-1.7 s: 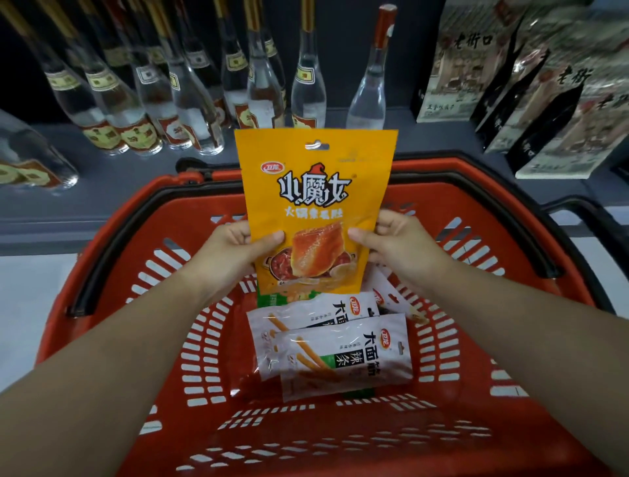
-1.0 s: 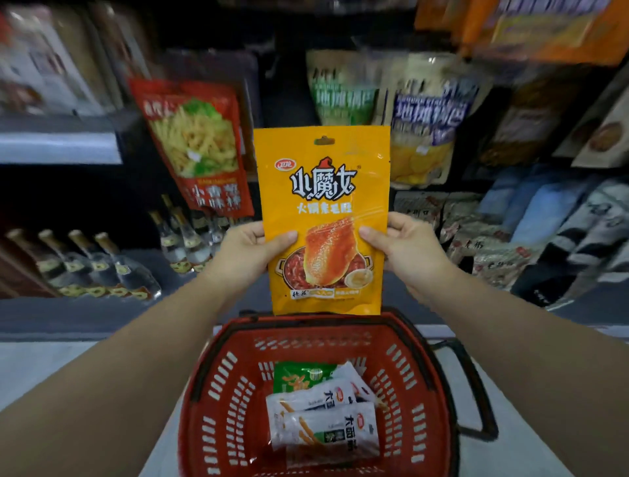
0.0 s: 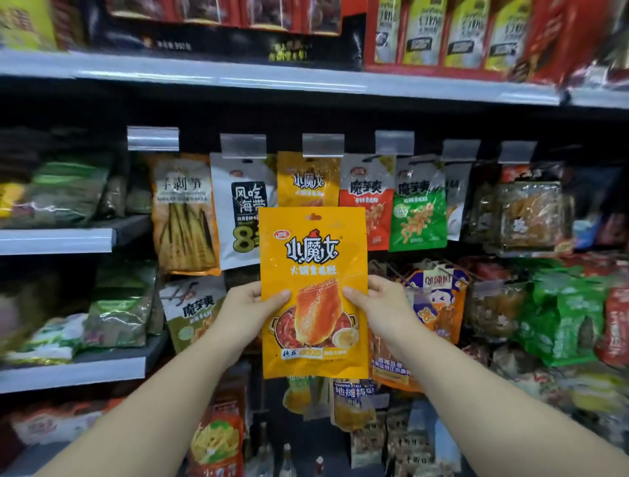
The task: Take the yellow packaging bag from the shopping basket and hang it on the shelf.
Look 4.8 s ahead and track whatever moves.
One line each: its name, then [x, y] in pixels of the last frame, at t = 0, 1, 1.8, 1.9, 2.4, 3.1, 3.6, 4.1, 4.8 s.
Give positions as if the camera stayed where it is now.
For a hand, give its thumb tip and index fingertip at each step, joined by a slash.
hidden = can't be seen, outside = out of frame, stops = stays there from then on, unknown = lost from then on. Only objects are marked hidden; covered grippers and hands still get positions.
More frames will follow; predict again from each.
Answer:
yellow snack bag: [314, 292] [316, 206] [322, 207] [323, 205] [318, 209] [323, 206] [317, 206] [315, 212] [312, 208]
left hand: [292, 291]/[294, 293] [297, 197]/[301, 200] [300, 202]/[304, 200] [299, 197]/[304, 199] [293, 190]/[303, 200] [295, 190]/[305, 196] [290, 193]/[300, 198] [290, 198]/[299, 204] [289, 203]/[291, 220]
right hand: [342, 288]/[339, 285] [338, 199]/[335, 199] [343, 202]/[340, 199] [342, 201]/[339, 198] [337, 202]/[334, 200] [346, 161]/[339, 170] [335, 150]/[334, 159] [329, 159]/[331, 168] [331, 168]/[338, 168]

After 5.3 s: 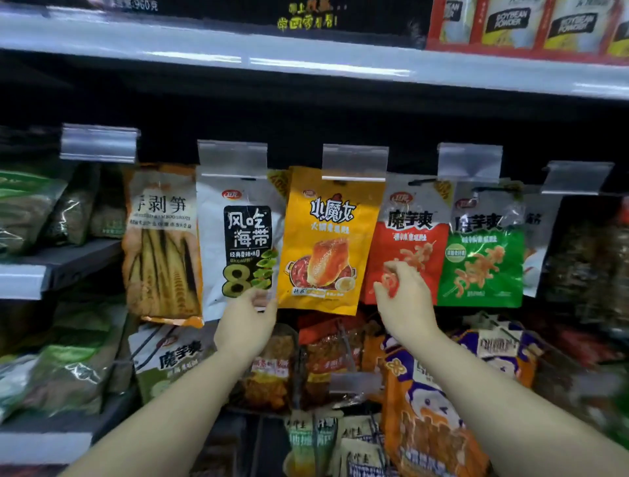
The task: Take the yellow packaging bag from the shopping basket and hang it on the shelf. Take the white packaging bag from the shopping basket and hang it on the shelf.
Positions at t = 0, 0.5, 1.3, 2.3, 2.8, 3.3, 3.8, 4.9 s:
white spicy-strip snack bag: hidden hidden outside outside outside outside outside [518, 387]
left hand: [274, 292]/[267, 288] [281, 463]/[276, 437] outside outside outside outside outside [474, 346]/[475, 347]
right hand: [377, 279]/[383, 262] [369, 455]/[365, 416] outside outside outside outside outside [525, 362]/[501, 360]

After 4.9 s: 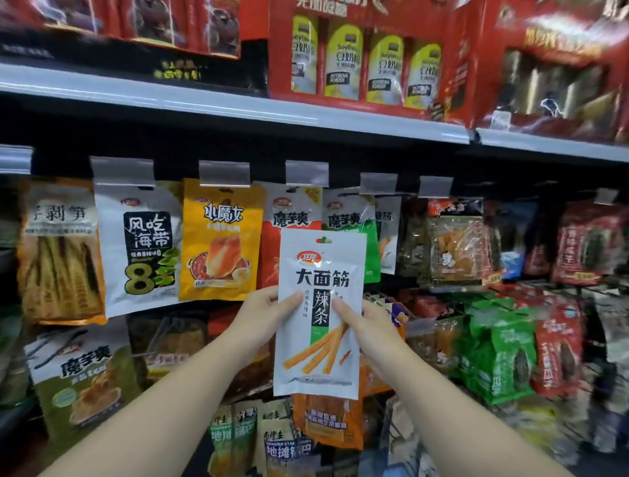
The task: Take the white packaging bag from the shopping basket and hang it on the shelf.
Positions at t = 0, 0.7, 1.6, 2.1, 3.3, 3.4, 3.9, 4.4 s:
white spicy-strip snack bag: [320, 311] [431, 265] [427, 240] [405, 238] [389, 233] stops
left hand: [302, 293]/[308, 296] [411, 253]/[412, 258] [412, 228]/[414, 228] [396, 226]/[397, 227] [381, 258]/[370, 234] [378, 267]/[369, 245] [356, 330]/[348, 325] [296, 431]/[287, 417]
right hand: [333, 299]/[324, 302] [436, 254]/[427, 260] [434, 227]/[429, 234] [410, 227]/[405, 234] [397, 263]/[399, 241] [399, 271]/[397, 250] [396, 318]/[393, 299] [347, 403]/[338, 377]

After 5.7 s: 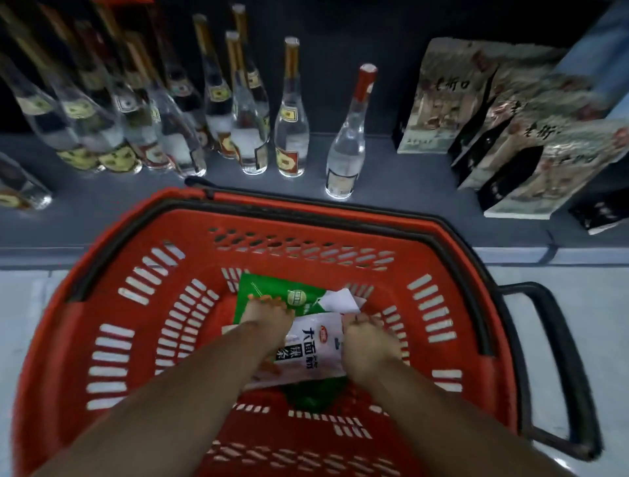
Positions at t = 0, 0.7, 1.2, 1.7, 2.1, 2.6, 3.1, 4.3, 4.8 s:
white spicy-strip snack bag: [293, 351] [294, 290] [286, 243] hidden hidden hidden hidden hidden hidden
left hand: [280, 333]/[285, 307] [267, 284]/[278, 269] [267, 266]/[271, 244] unknown
right hand: [350, 346]/[350, 315] [301, 317]/[310, 315] [303, 254]/[300, 250] unknown

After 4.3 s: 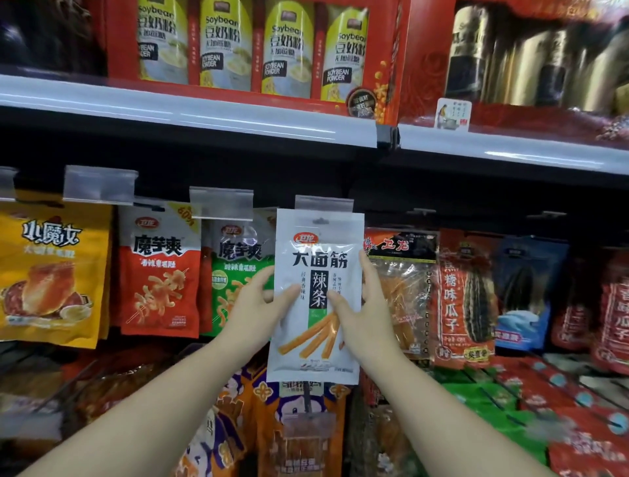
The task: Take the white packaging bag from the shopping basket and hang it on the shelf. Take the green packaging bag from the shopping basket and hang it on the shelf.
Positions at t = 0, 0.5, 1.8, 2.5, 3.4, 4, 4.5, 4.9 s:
white spicy-strip snack bag: [317, 295] [316, 304] [315, 294] [311, 284] [321, 281] stops
left hand: [299, 286]/[298, 263] [301, 288]/[286, 235] [307, 270]/[293, 220] [301, 268]/[286, 229] [181, 417]/[186, 402] outside outside unknown
right hand: [331, 290]/[358, 245] [331, 294]/[354, 249] [314, 266]/[339, 227] [312, 266]/[333, 232] [251, 428]/[260, 389] outside outside unknown

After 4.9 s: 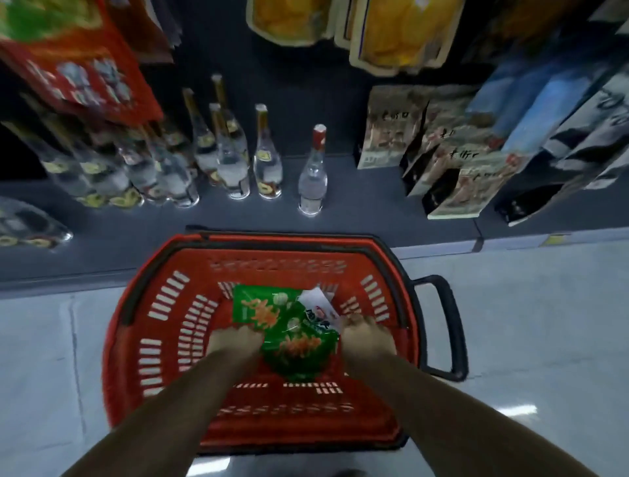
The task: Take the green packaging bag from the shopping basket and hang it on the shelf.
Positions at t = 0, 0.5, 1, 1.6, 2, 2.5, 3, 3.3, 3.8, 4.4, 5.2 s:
green and white konjac snack bag: [306, 336] [306, 341] [287, 321] [280, 300] [274, 269] hidden hidden hidden hidden hidden hidden

